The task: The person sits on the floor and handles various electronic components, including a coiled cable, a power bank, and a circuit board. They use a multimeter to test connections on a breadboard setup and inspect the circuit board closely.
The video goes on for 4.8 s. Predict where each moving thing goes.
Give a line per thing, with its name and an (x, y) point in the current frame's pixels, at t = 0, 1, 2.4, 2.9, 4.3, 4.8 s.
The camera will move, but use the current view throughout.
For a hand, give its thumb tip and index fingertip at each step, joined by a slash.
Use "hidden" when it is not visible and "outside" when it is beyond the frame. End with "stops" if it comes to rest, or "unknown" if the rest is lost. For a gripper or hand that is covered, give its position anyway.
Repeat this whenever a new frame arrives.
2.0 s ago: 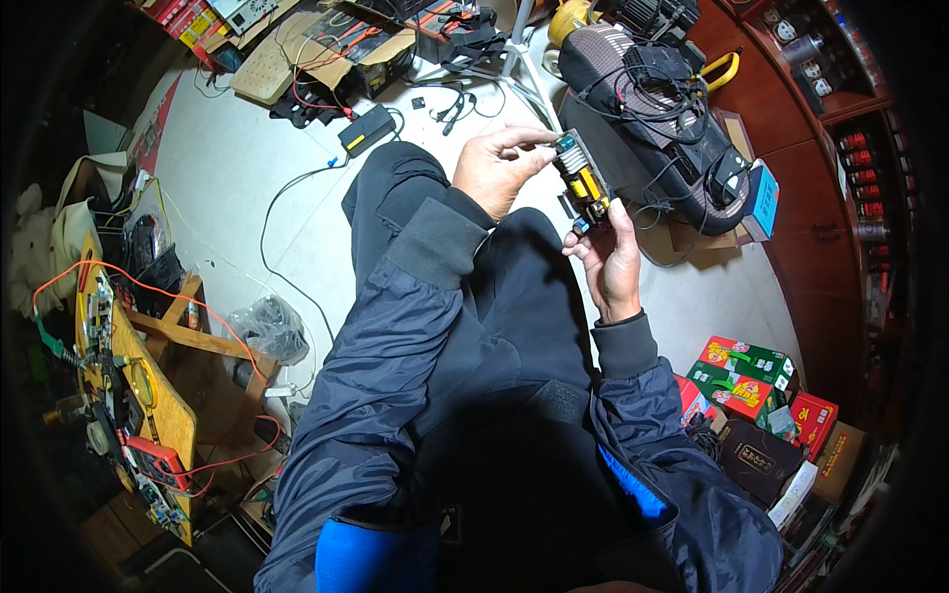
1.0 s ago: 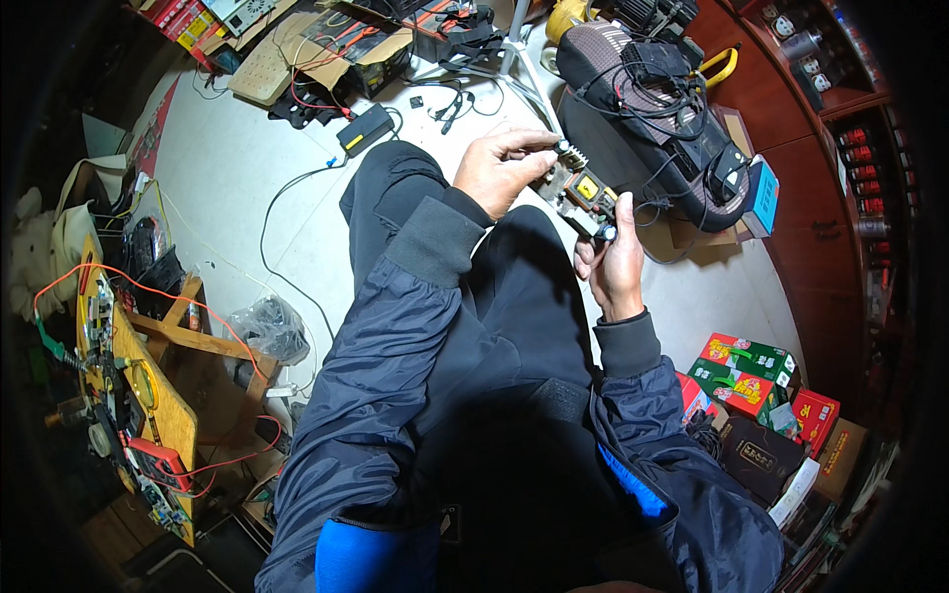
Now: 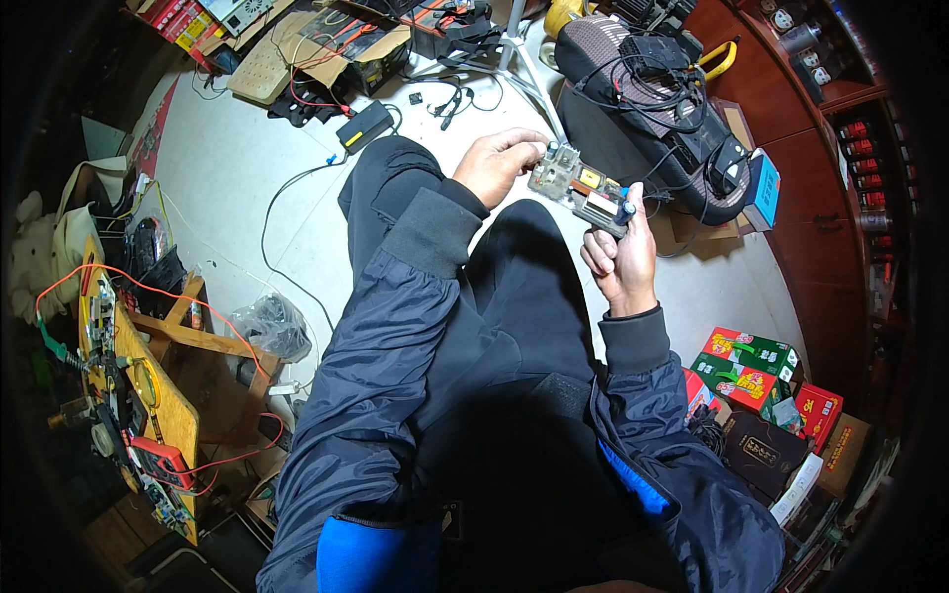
left hand: (539, 151)/(548, 147) (545, 144)/(545, 127) (534, 151)/(544, 142) (533, 156)/(545, 146) stops
right hand: (643, 189)/(595, 199) (625, 188)/(597, 186) (598, 205)/(622, 173) (585, 204)/(633, 155) (605, 202)/(630, 166) (622, 198)/(633, 167)

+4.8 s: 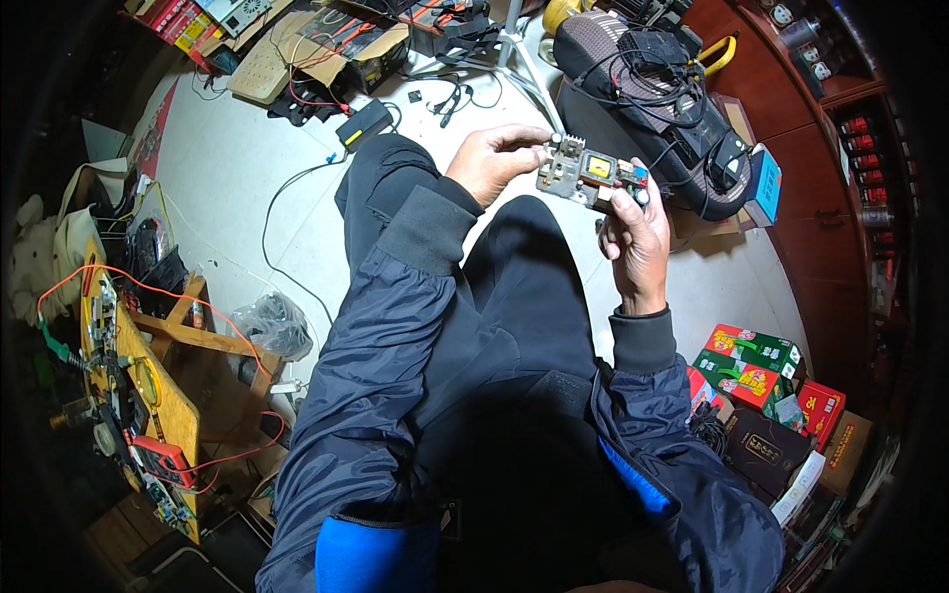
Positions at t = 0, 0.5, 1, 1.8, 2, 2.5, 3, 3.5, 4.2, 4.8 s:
green circuit board with yellow transformer: (592, 175) (592, 176) (574, 181) (582, 185) (584, 185) (575, 193) stops
left hand: (542, 155)/(549, 140) (549, 159)/(552, 141) (534, 142)/(543, 145) (535, 144)/(547, 158) (540, 151)/(552, 157) (547, 167)/(544, 165) stops
right hand: (621, 193)/(632, 162) (635, 187)/(620, 183) (634, 180)/(581, 193) (629, 185)/(603, 184) (621, 185)/(603, 183) (601, 192)/(596, 184) (588, 195)/(591, 181) stops

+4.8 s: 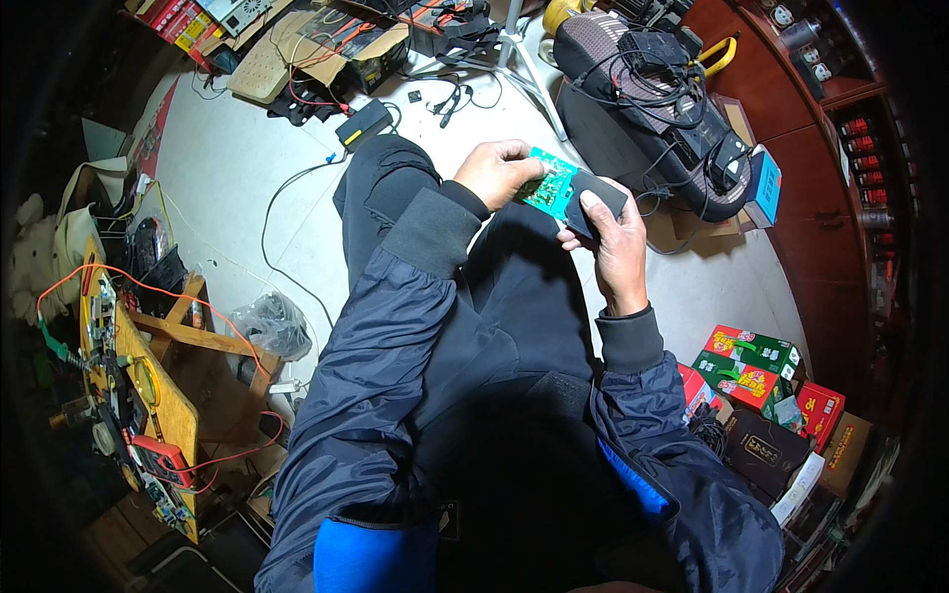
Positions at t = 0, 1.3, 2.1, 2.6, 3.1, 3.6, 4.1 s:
left hand: (543, 167)/(547, 165) (536, 163)/(553, 147) stops
right hand: (591, 195)/(591, 182) (611, 191)/(599, 185) stops

